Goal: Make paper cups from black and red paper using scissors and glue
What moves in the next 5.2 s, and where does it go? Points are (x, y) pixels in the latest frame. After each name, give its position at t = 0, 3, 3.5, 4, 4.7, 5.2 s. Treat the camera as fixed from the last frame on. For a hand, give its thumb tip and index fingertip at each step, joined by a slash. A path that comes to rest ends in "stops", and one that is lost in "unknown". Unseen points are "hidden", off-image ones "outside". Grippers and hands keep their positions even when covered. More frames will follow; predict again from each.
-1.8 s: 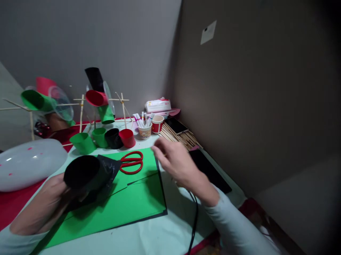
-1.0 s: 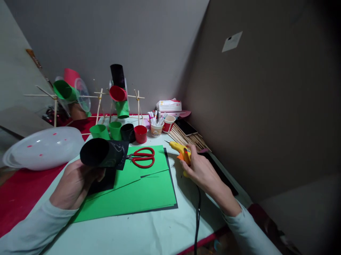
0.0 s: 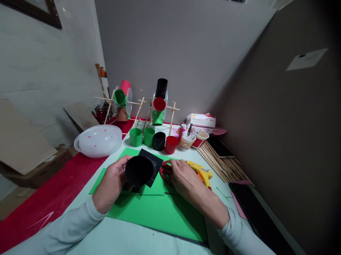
black patterned paper cup: (142, 169) (140, 180) hidden hidden (130, 180) (136, 177)
red-handled scissors: (164, 170) (179, 191) stops
left hand: (144, 165)/(140, 166) (129, 171)/(137, 159) unknown
right hand: (173, 174)/(170, 170) (174, 193)/(173, 185) (178, 190)/(176, 193) (183, 191)/(176, 193) (175, 199)/(176, 194) (176, 200)/(175, 194)

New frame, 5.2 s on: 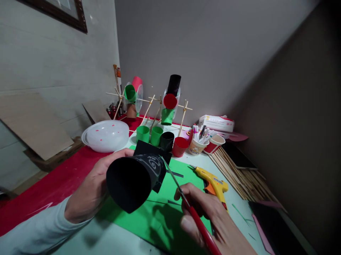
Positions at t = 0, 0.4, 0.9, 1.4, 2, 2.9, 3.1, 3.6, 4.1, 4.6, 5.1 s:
black patterned paper cup: (136, 178) (144, 191) (144, 194) (141, 196) (142, 208) (141, 207) (139, 207) (133, 210) (131, 209) (132, 212) (132, 213)
red-handled scissors: (188, 204) (188, 206) (190, 210) (192, 210) (190, 215) (188, 215) (187, 215) (186, 217) (185, 218) (182, 217) (182, 218)
left hand: (131, 165)/(137, 155) (145, 175)/(147, 172) (143, 177)/(147, 172) (136, 164)/(142, 163) (139, 173)/(141, 169) (139, 169)/(143, 166) (140, 167)/(145, 165) (140, 164)/(145, 164) (137, 164)/(142, 165) (140, 168)/(142, 172) (142, 168)/(144, 173)
right hand: (181, 217)/(180, 207) (178, 210)/(179, 205) (182, 210)/(183, 213) (187, 209)/(186, 217) (179, 229)/(176, 210) (185, 215)/(185, 223) (186, 215)/(186, 230) (188, 216)/(185, 232) (184, 219)/(185, 232) (178, 222)/(183, 231) (180, 213)/(184, 236)

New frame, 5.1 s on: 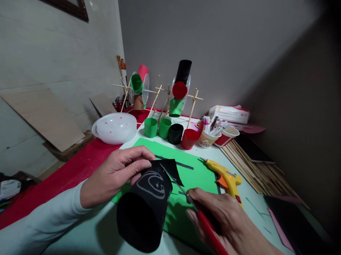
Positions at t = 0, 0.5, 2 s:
black patterned paper cup: (146, 203) (138, 197) (135, 171)
red-handled scissors: (197, 210) (194, 208) (221, 174)
left hand: (154, 160)/(156, 165) (152, 159)/(152, 164) (155, 155)/(156, 156)
right hand: (195, 205)/(199, 228) (186, 211)/(196, 226) (209, 179)/(202, 177)

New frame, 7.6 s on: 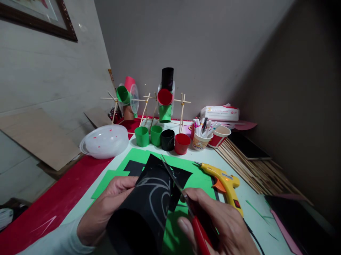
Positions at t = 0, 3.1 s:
black patterned paper cup: (145, 209) (120, 206)
red-handled scissors: (191, 210) (190, 220)
left hand: (140, 197)/(140, 186) (134, 174)/(141, 164)
right hand: (180, 217)/(180, 208) (177, 223)/(186, 229)

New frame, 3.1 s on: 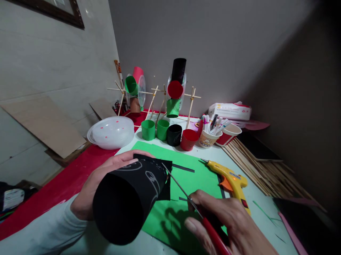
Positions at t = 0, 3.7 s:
black patterned paper cup: (131, 196) (134, 206)
left hand: (145, 166)/(151, 156) (144, 162)/(154, 164)

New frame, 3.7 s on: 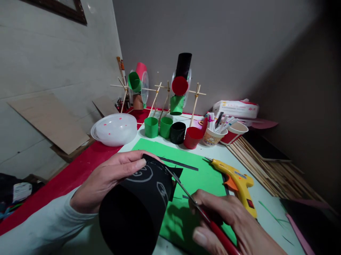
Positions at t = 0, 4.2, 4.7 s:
red-handled scissors: hidden (185, 201) (192, 211)

